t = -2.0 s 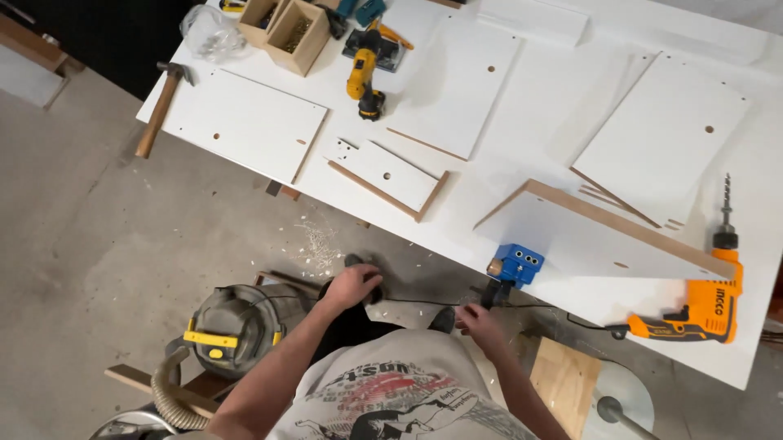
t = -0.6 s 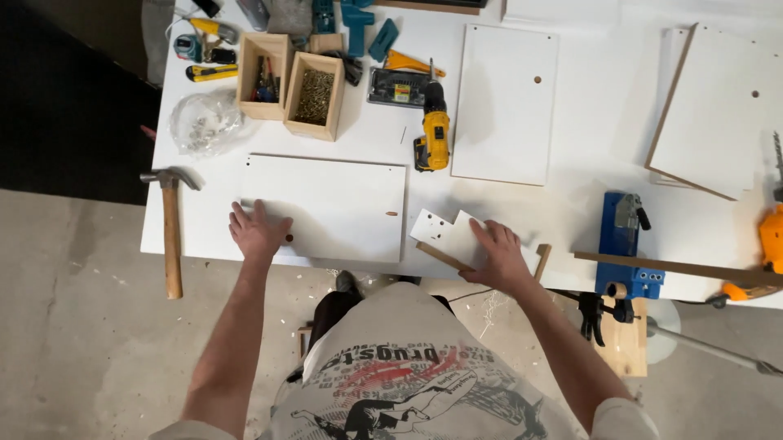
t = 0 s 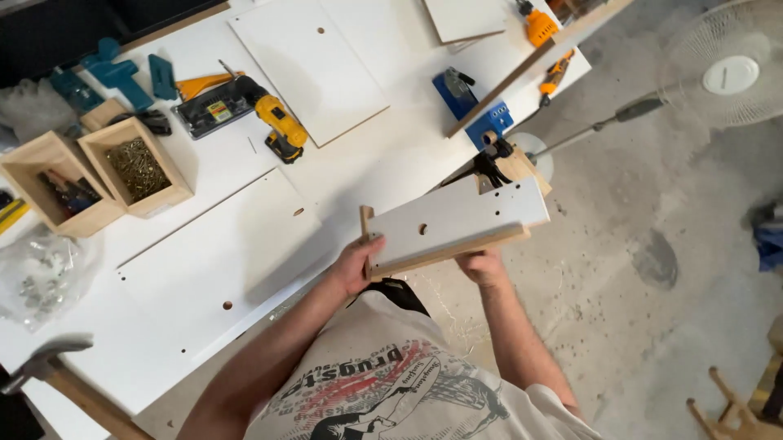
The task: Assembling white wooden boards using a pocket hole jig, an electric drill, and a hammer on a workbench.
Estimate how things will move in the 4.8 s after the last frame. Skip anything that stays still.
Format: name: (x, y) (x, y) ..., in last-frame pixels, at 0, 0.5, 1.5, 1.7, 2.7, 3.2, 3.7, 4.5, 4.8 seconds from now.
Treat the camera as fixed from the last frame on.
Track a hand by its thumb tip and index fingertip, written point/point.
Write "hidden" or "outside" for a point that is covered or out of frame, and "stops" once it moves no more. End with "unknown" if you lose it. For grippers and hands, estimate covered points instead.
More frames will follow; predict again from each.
notched white drilling template with brown edge strips: (448, 226) (409, 277) (223, 303) (223, 300) (228, 294) stops
yellow cordless drill: (276, 119) (276, 119) (276, 119) (276, 119) (270, 103) (341, 176) (350, 193) (394, 196) (384, 187)
dark screwdriver bit: (226, 67) (226, 67) (226, 67) (226, 67) (207, 65) (256, 152) (270, 143) (276, 137) (276, 137)
left hand: (385, 239)/(385, 235) (362, 269)/(349, 276) (152, 341)/(150, 345) (156, 335)/(153, 341) (225, 251)/(219, 244) (294, 130)/(290, 117) (276, 142)/(295, 153) (243, 155)/(235, 149) (252, 152)/(239, 142)
right hand: (459, 263)/(455, 226) (474, 250)/(472, 262) (289, 290)/(278, 248) (291, 285)/(278, 241) (259, 123)/(263, 124) (317, 200)/(329, 208) (349, 201)/(343, 180) (382, 206)/(384, 192) (366, 200)/(368, 187)

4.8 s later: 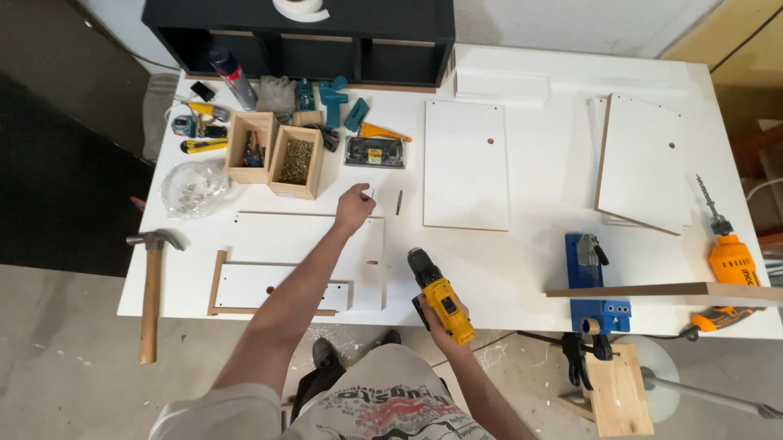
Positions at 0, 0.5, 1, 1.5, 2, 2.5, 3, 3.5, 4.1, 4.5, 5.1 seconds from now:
yellow cordless drill: (443, 302) (398, 296) (381, 307) (376, 311) (373, 312) (381, 292) (392, 275) (435, 265) stops
thin drill bit: (372, 194) (321, 247) (296, 255) (293, 254) (293, 252) (340, 208) (384, 210) (418, 211) stops
left hand: (370, 203)/(367, 190) (304, 226)/(320, 237) (280, 236)/(299, 247) (277, 232)/(295, 244) (276, 233)/(293, 245) (293, 252)/(277, 205) (356, 233)/(352, 238) (266, 313)/(257, 271) (272, 290)/(286, 262) (270, 287)/(288, 261) (269, 288)/(301, 256)
right hand: (421, 301)/(431, 291) (364, 271)/(379, 270) (347, 274)/(363, 271) (346, 275)/(363, 269) (345, 275)/(363, 267) (356, 269)/(373, 258) (362, 278)/(367, 295) (416, 265)/(427, 262) (391, 306)/(398, 298) (357, 279)/(379, 259) (361, 281)/(384, 260)

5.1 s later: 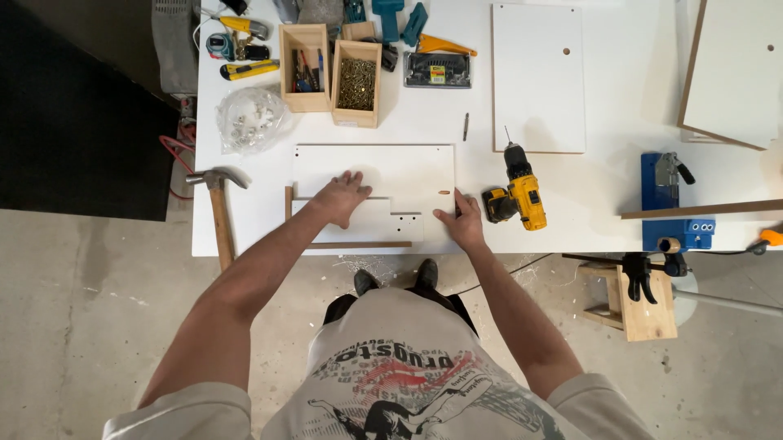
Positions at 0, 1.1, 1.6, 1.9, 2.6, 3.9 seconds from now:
yellow cordless drill: (524, 196) (522, 196) (455, 210) (424, 209) (419, 211) (418, 214)
left hand: (343, 224)/(369, 189) (341, 221)/(381, 202) stops
right hand: (436, 212)/(456, 189) (485, 221)/(518, 222) (453, 227)/(470, 223) (432, 229)/(447, 223) (428, 228)/(442, 225) (430, 230)/(440, 226)

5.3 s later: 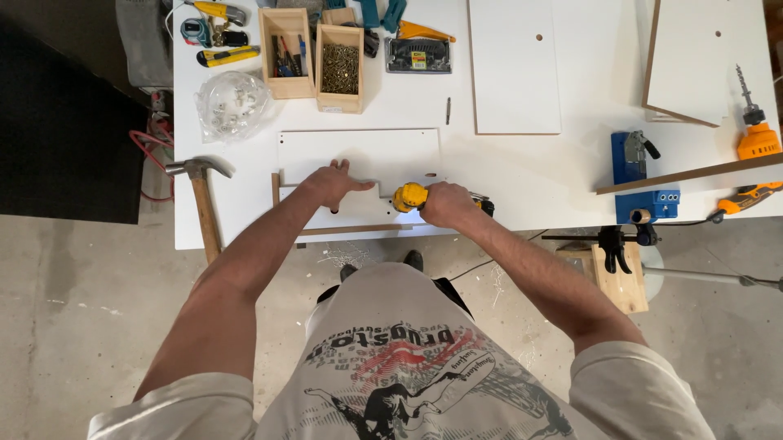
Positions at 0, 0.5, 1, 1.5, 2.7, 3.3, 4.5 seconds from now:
notched white drilling template with brown edge strips: (343, 209) (344, 207) (332, 220) (267, 294) (434, 85) (524, 75) (522, 80)
yellow cordless drill: (411, 196) (487, 159) (526, 172) (532, 175) stops
large white board with drilled holes: (692, 176) (692, 176) (692, 176) (692, 176) (692, 176) (692, 176) outside
thin drill bit: hidden (432, 130) (511, 114) stops
left hand: (331, 208)/(371, 185) (331, 205)/(368, 175) (317, 219)/(327, 198) (255, 303)/(244, 271) (412, 86)/(407, 66) (505, 68)/(512, 52) (656, 163)/(670, 153)
right hand: (425, 211)/(429, 209) (479, 176)/(482, 175) (508, 173)/(513, 167) (414, 242)/(424, 209) (494, 282)/(495, 292) (601, 266)/(596, 274) outside

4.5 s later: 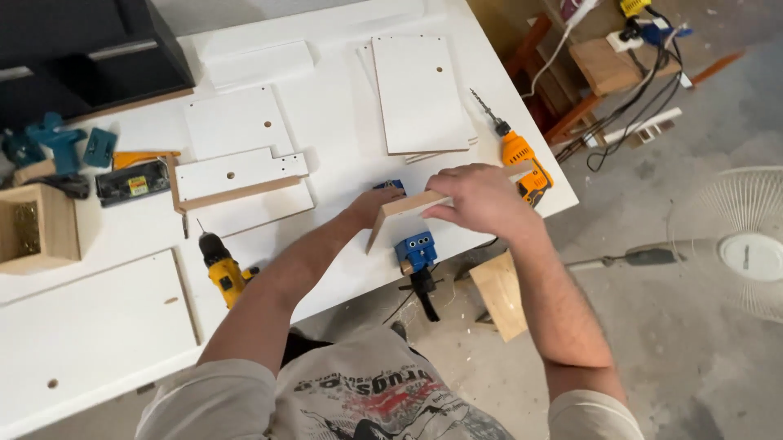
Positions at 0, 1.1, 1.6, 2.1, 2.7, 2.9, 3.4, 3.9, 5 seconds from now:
large white board with drilled holes: (440, 204) (453, 197) (441, 202) (387, 164) (98, 373) (11, 432) (51, 424) (66, 337) (73, 330)
left hand: (395, 212)/(406, 197) (396, 156)/(379, 149) (402, 240)/(386, 222) (349, 204)/(327, 197) outside (11, 342)/outside (73, 350)/(65, 345) outside outside
right hand: (423, 216)/(433, 197) (420, 213)/(433, 196) (480, 216)/(490, 183) (456, 191)/(458, 167) (281, 276)/(220, 307) (164, 369)/(169, 363) (155, 389)/(184, 386) (130, 331)/(162, 332) (150, 337)/(194, 323)

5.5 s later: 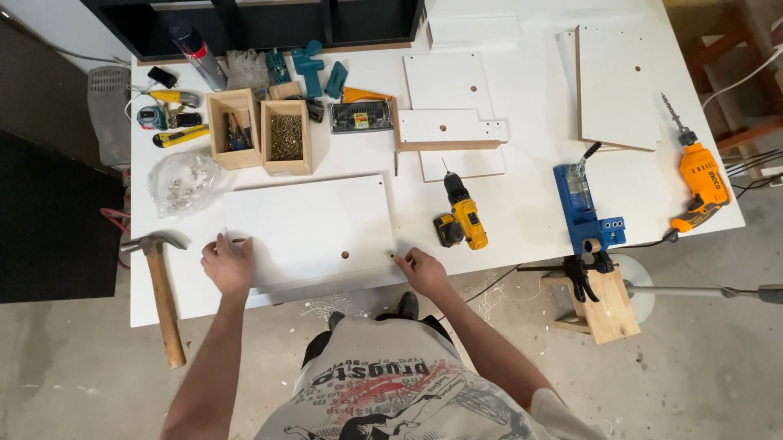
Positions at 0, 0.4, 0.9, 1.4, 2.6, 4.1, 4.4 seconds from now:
notched white drilling template with brown edge strips: (449, 128) (449, 128) (446, 127) (404, 102) (296, 306) (338, 264) (339, 261)
left hand: (248, 242)/(220, 237) (378, 161)/(369, 158) (406, 130)/(391, 139) (371, 131)/(356, 132) (295, 315)/(296, 308) (296, 304)/(258, 256) (294, 300)/(261, 254)
right hand: (393, 257)/(408, 263) (427, 267)/(435, 267) (432, 267)/(434, 266) (404, 245)/(405, 243) (335, 312)/(307, 311) (392, 237)/(397, 236) (394, 237)/(398, 237)

